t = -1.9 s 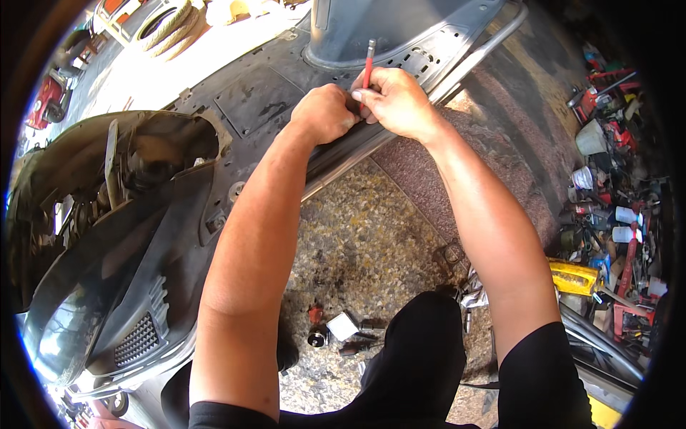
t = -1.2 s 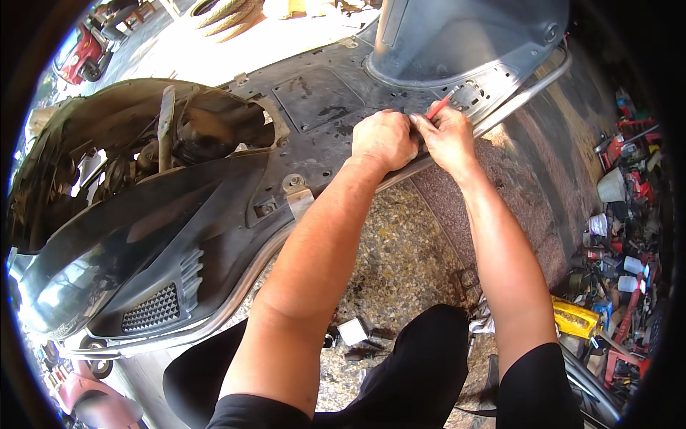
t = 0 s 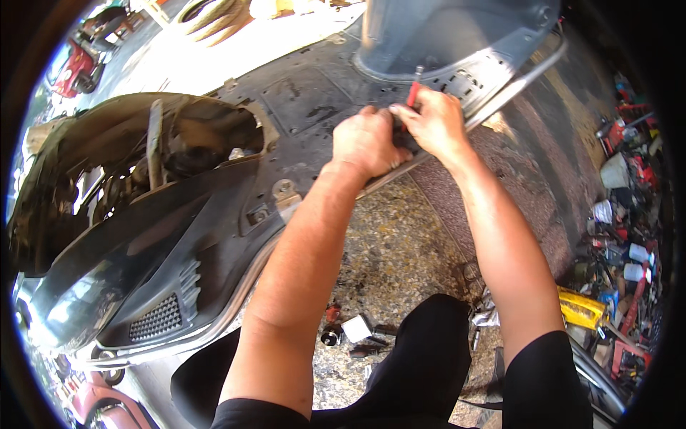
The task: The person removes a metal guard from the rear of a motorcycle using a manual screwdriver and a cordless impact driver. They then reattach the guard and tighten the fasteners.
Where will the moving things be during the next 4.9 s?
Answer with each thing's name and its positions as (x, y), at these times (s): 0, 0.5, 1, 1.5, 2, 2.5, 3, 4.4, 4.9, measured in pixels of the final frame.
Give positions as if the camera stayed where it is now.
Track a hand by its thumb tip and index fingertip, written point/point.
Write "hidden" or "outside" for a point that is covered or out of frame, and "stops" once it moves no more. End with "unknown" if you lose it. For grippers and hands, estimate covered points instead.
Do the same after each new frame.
long red screwdriver bit: (412, 98) (407, 96) (412, 99) (407, 101) (410, 98) (407, 91) (407, 225) (332, 278) (324, 278)
small dark metal part: (400, 133) (402, 136) (402, 138) (405, 136) (404, 135) (400, 131) (329, 302) (271, 238) (283, 243)
left hand: (403, 153)/(386, 125) (401, 157)/(390, 135) (402, 155)/(393, 136) (403, 154)/(394, 134) (403, 155)/(395, 135) (404, 156)/(389, 128) (324, 300)/(327, 293) (263, 230)/(269, 229) (282, 227)/(288, 231)
right hand: (395, 107)/(407, 106) (399, 109)/(402, 105) (397, 106)/(400, 95) (397, 110)/(401, 101) (400, 110)/(403, 106) (396, 92)/(398, 92) (412, 211)/(393, 201) (343, 281)/(332, 273) (333, 284)/(325, 276)

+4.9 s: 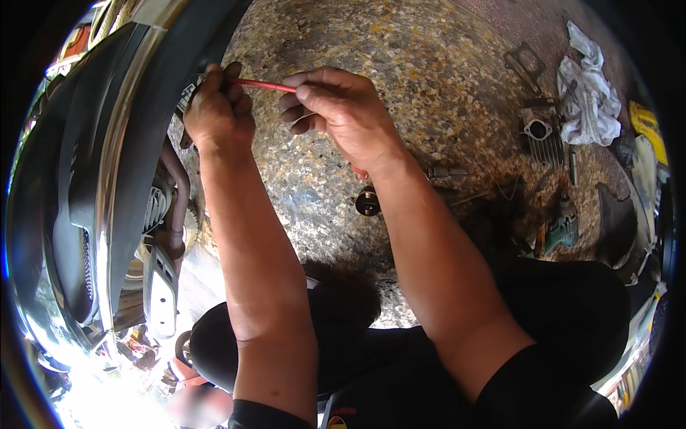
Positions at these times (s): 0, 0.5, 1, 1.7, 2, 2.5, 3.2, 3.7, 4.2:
long red screwdriver bit: (284, 88) (287, 87) (275, 77) (257, 80) (252, 73) (258, 68) (268, 58) (252, 66) (241, 70)
small dark metal part: (223, 86) (235, 71) (229, 70) (201, 83) (202, 85) (221, 78) (218, 86) (216, 91) (258, 87)
left hand: (210, 68)/(221, 68) (224, 51)/(223, 53) (220, 54)/(219, 51) (209, 66)/(195, 61) (209, 62)/(196, 57) (223, 59)/(219, 54) (249, 56)/(246, 49) (216, 75)/(211, 66) (243, 69)/(246, 62)
right hand: (301, 88)/(287, 85) (299, 95)/(301, 106) (280, 79)/(285, 88) (263, 74)/(270, 91) (268, 74)/(275, 89) (267, 71)/(275, 88) (279, 61)/(276, 71) (266, 76)/(277, 78) (256, 75)/(256, 90)

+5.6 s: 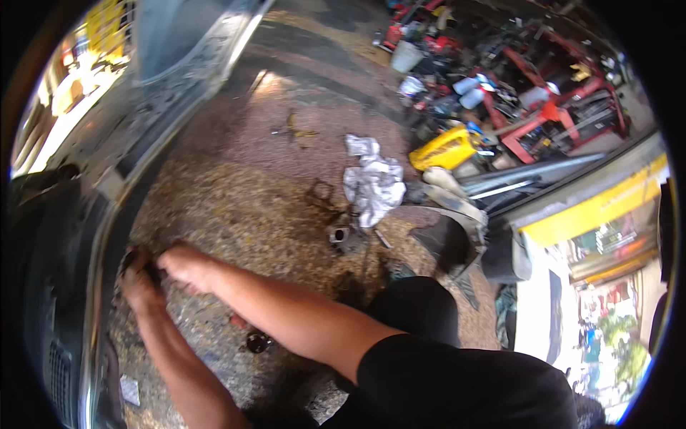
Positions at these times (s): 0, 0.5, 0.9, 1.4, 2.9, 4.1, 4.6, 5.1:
small dark metal part: (139, 264) hidden hidden hidden hidden (124, 267) (130, 258) (124, 257)
left hand: (142, 248)/(138, 251) (164, 244)/(163, 240) (169, 217)/(170, 213) (167, 214)/(167, 210) (164, 226)/(166, 222) (132, 246)/(118, 244) (125, 242)/(132, 243) (130, 240)/(131, 239)
right hand: (162, 262)/(161, 273) (182, 244)/(189, 249) (182, 233)/(185, 241) (179, 230)/(182, 231) (176, 235)/(183, 237) (160, 251)/(166, 253) (167, 262)/(166, 268) (157, 263)/(161, 265)

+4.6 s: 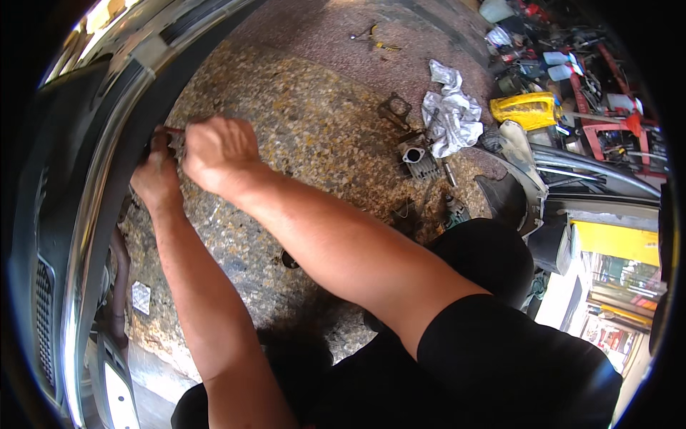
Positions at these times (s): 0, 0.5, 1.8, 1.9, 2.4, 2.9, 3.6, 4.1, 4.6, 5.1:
long red screwdriver bit: (180, 132) (178, 134) hidden hidden (211, 164) (287, 372) hidden hidden hidden hidden
small dark metal part: (161, 146) (153, 145) (168, 142) (169, 144) (179, 173) (238, 363) hidden hidden hidden hidden
left hand: (157, 128)/(166, 129) (163, 125)/(165, 124) (171, 127)/(177, 123) (165, 132)/(171, 128) (180, 157)/(173, 158) (201, 347)/(205, 334) unknown
right hand: (206, 151)/(204, 158) (193, 151)/(199, 154) (196, 142)/(206, 147) (188, 142)/(197, 149) (214, 172)/(222, 184) (310, 378)/(322, 356) unknown

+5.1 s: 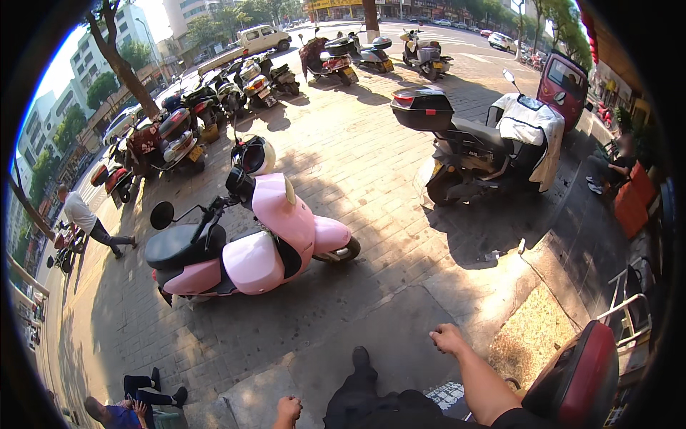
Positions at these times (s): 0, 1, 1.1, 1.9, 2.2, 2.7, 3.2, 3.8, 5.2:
long red screwdriver bit: hidden hidden hidden hidden hidden (300, 91) (310, 73) (319, 58) (314, 41)
left hand: (298, 399)/(299, 402) (330, 244)/(332, 247) (329, 221)/(330, 223) (301, 152)/(302, 152) (300, 138)/(301, 138) (301, 89)/(302, 90) (304, 92)/(305, 92) (320, 57)/(320, 57) (315, 42)/(313, 41)
right hand: (432, 335)/(435, 339) (410, 176)/(413, 181) (389, 153)/(391, 158) (364, 117)/(366, 120) (361, 100)/(363, 102) (360, 91)/(361, 92) (341, 57)/(341, 59) (345, 48)/(344, 49) (348, 51)/(350, 52)

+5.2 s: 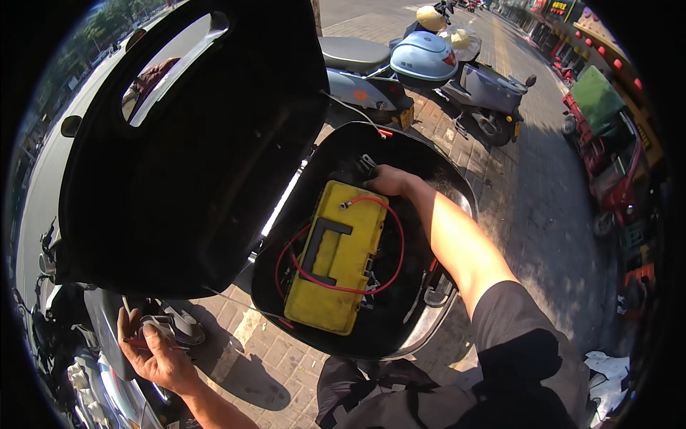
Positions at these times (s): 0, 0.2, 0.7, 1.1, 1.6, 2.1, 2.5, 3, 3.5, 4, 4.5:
long red screwdriver bit: (129, 313) (177, 347) (337, 405) (447, 408) outside outside outside hidden hidden hidden hidden
small dark metal part: (155, 325) (202, 350) (352, 392) (460, 392) (568, 421) outside outside hidden hidden hidden hidden
dark gray top box lid: (193, 156) (190, 155) (224, 141) (370, 214) (370, 214) hidden hidden hidden hidden hidden hidden
cordless impact driver: (357, 173) (355, 171) (499, 225) (522, 412) outside outside outside hidden hidden hidden hidden
left hand: (145, 325)/(122, 312) (145, 291)/(121, 279) (163, 306)/(148, 298) (446, 391)/(455, 396) (575, 413)/(568, 422) outside outside unknown
right hand: (368, 186)/(372, 182) (368, 190)/(371, 174) (496, 258)/(481, 219) (509, 418)/(516, 404) outside outside outside unknown

